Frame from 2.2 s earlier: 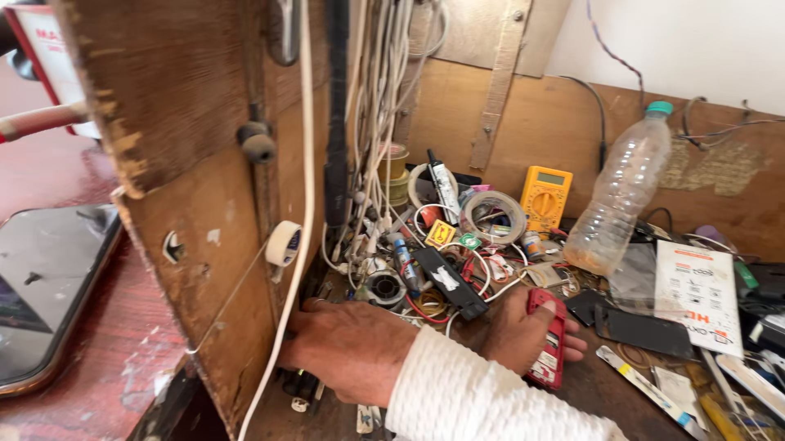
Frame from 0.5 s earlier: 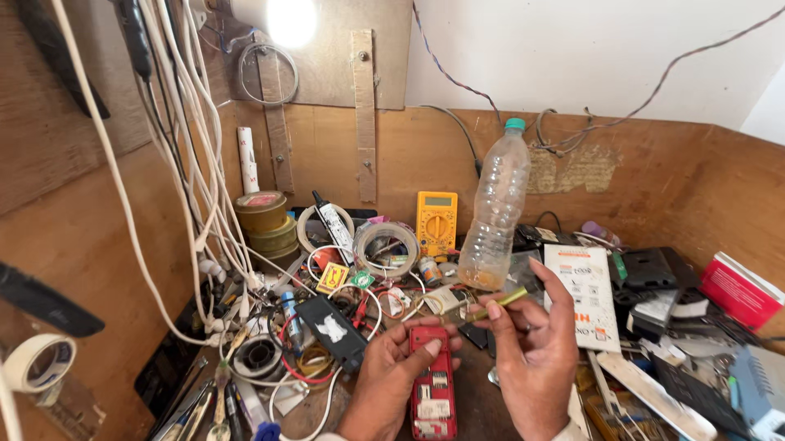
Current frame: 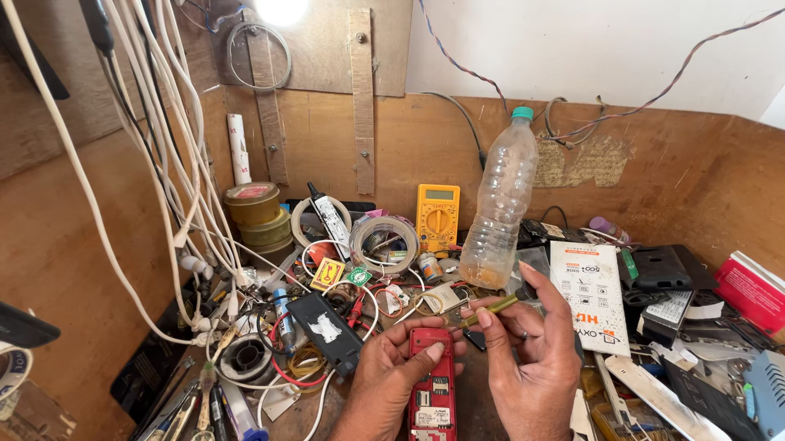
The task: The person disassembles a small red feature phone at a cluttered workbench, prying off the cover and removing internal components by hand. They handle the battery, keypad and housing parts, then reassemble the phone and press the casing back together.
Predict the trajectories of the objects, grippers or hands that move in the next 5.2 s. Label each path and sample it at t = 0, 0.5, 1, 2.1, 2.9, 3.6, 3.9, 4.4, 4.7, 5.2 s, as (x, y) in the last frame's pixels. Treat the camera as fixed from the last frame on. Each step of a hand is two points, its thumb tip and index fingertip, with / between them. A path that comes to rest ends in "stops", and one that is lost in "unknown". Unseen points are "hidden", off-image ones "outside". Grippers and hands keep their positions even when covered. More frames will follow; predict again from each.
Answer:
red feature phone: (432, 385) (427, 398) (414, 413) (407, 430) (401, 435) (400, 428) (396, 426) outside outside (388, 434)
yellow-green screwdriver: (489, 310) (472, 323) (457, 332) (453, 343) (446, 351) (442, 347) (444, 342) (429, 365) (419, 378) (400, 395)
left hand: (440, 346)/(443, 325) (435, 358)/(440, 335) (420, 375)/(427, 347) (414, 384)/(423, 357) (409, 387)/(415, 361) (407, 385)/(413, 360) (403, 381)/(409, 358) (397, 396)/(408, 375) (378, 402)/(388, 390) (388, 389)/(401, 386)
right hand: (487, 315)/(527, 266) (458, 333)/(490, 285) (447, 343)/(476, 289) (434, 352)/(464, 300) (429, 360)/(466, 304) (426, 362)/(461, 303) (425, 352)/(458, 303) (412, 377)/(441, 316) (412, 383)/(435, 330) (414, 379)/(423, 337)

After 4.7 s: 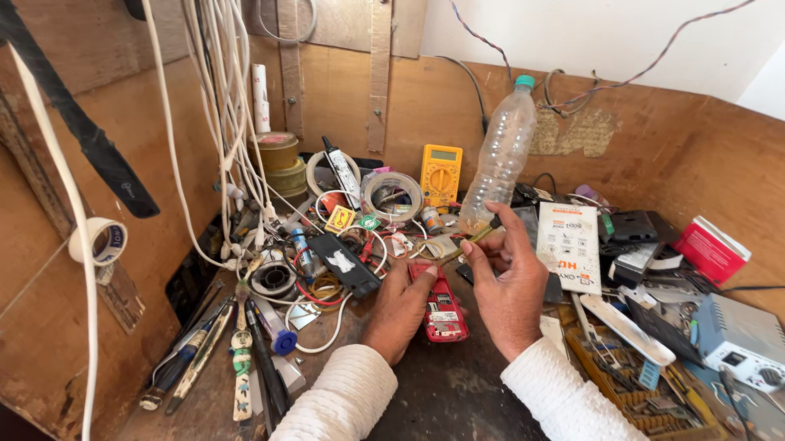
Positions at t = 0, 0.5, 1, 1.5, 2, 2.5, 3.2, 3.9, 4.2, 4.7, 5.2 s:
red feature phone: (440, 304) (432, 303) (426, 294) (425, 295) (430, 293) (430, 289) (436, 285) (437, 283) (435, 282) stops
yellow-green screwdriver: (472, 240) (459, 250) (450, 240) (446, 249) (464, 228) (471, 218) (476, 208) (475, 203) (477, 200) (479, 197) (477, 193)
left hand: (430, 273)/(434, 269) (434, 268)/(442, 270) (428, 261)/(434, 259) (428, 269)/(436, 269) (433, 262)/(441, 262) (433, 255)/(441, 254) (441, 250)/(450, 252) (441, 249)/(449, 251) (440, 247)/(449, 250) (443, 242)/(452, 245) (443, 240)/(453, 241)
right hand: (466, 245)/(487, 203) (469, 239)/(482, 203) (449, 231)/(473, 200) (448, 240)/(463, 238) (448, 231)/(476, 198) (450, 226)/(480, 184) (456, 214)/(487, 173) (462, 211)/(483, 165) (458, 211)/(484, 165) (459, 210)/(490, 159) (462, 206)/(487, 155)

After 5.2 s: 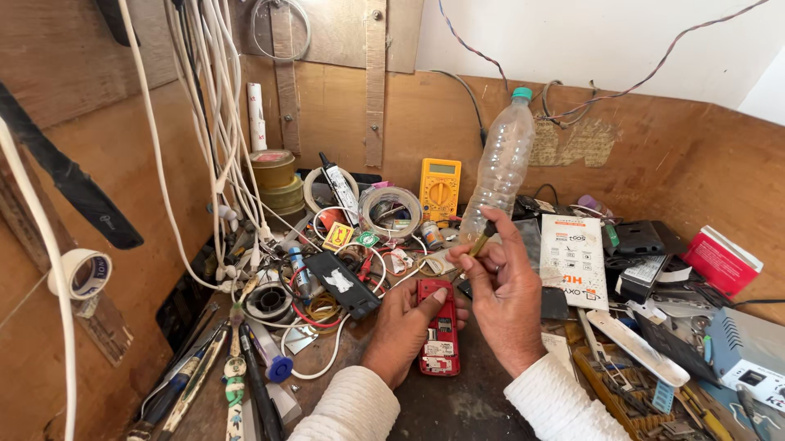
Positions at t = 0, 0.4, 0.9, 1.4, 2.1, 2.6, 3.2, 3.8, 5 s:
red feature phone: (438, 328) (438, 329) (439, 330) (432, 311) (429, 310) (425, 313) (422, 311) (426, 315) (431, 318)
yellow-green screwdriver: (477, 246) (482, 248) (482, 249) (514, 281) (491, 321) (482, 329) (506, 314) (470, 287) (487, 298)
left hand: (444, 290)/(454, 290) (444, 291)/(453, 289) (444, 292)/(453, 292) (419, 272)/(431, 271) (432, 302)/(425, 272) (428, 305)/(422, 275) (425, 302)/(422, 273) (428, 304)/(426, 276) (407, 276)/(436, 276)
right hand: (463, 259)/(487, 209) (463, 257)/(487, 208) (465, 264)/(489, 213) (499, 294)/(549, 235) (481, 331)/(517, 275) (472, 337)/(492, 286) (494, 319)/(516, 274) (462, 292)/(485, 251) (478, 303)/(505, 258)

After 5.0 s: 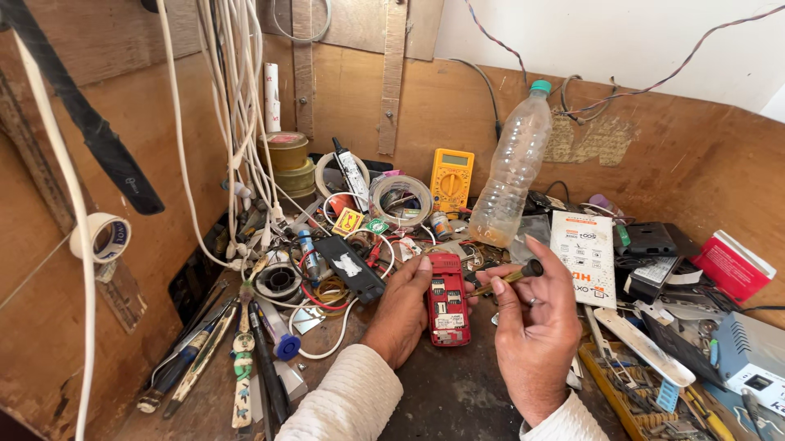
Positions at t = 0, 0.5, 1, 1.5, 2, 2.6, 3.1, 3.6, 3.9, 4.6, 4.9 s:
yellow-green screwdriver: (509, 278) (519, 274) (469, 271) (443, 278) (464, 276) (499, 279) (544, 300) (507, 308) (501, 326) stops
left hand: (425, 257)/(452, 259) (420, 253)/(445, 241) (422, 258)/(450, 250) (424, 263)/(447, 250) (423, 259)/(449, 253) (421, 256)/(446, 246) (421, 258)/(442, 246) (452, 269)/(453, 262) (454, 268)/(449, 262) (451, 265)/(441, 249) (447, 267)/(439, 250)
right hand: (499, 283)/(529, 239) (518, 270)/(547, 238) (463, 275)/(490, 238) (438, 281)/(459, 236) (456, 275)/(477, 228) (503, 283)/(520, 241) (547, 294)/(565, 266) (522, 314)/(530, 305) (483, 329)/(482, 300) (477, 330)/(477, 291) (475, 327)/(472, 288)

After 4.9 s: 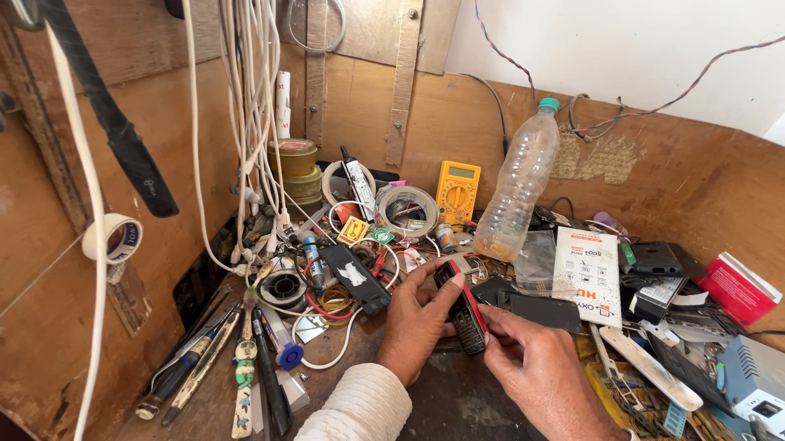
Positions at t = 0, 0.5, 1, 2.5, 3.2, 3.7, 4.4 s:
red feature phone: (462, 307) (464, 310) (464, 315) (469, 324) (477, 326) (480, 306) (509, 318)
left hand: (460, 281)/(451, 263) (459, 285)/(452, 265) (462, 287)/(453, 268) (473, 315)/(467, 273) (481, 324)/(476, 270) (486, 331)/(455, 239) (508, 353)/(489, 256)
right hand: (487, 344)/(484, 304) (478, 339)/(478, 302) (479, 320)/(475, 288) (470, 292)/(463, 268) (478, 277)/(474, 273) (509, 286)/(489, 268) (529, 290)/(511, 284)

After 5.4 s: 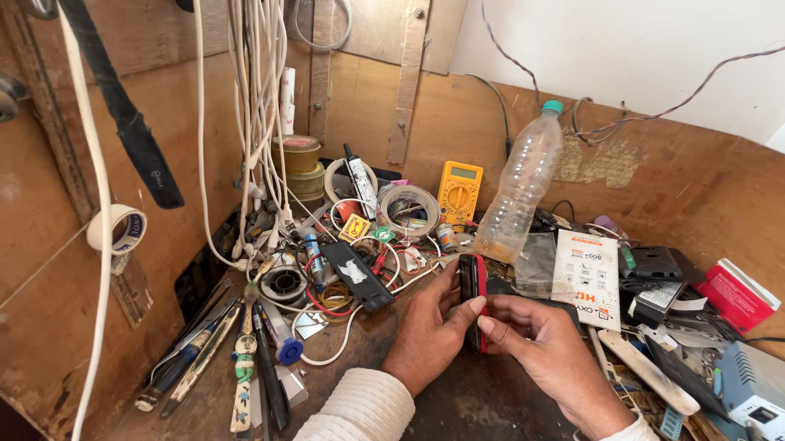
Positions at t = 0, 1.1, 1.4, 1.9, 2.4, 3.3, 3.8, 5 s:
red feature phone: (478, 304) (483, 302) (484, 304) (493, 301) (501, 310) (510, 317) stops
black phone front cover: (467, 300) (446, 278) (414, 272) (430, 297) stops
left hand: (480, 302)/(465, 260) (443, 286)/(449, 266) (409, 280)/(399, 250) (494, 318)/(475, 283) (511, 347)/(490, 296) (493, 338)/(489, 306) (479, 345)/(495, 299) (475, 300)/(479, 286)
right hand: (484, 323)/(476, 302) (505, 313)/(486, 314) (507, 318)/(487, 318) (512, 328)/(495, 322) (528, 319)/(508, 329) (523, 325)/(502, 338) (523, 329)/(501, 339) (536, 329)/(510, 338)

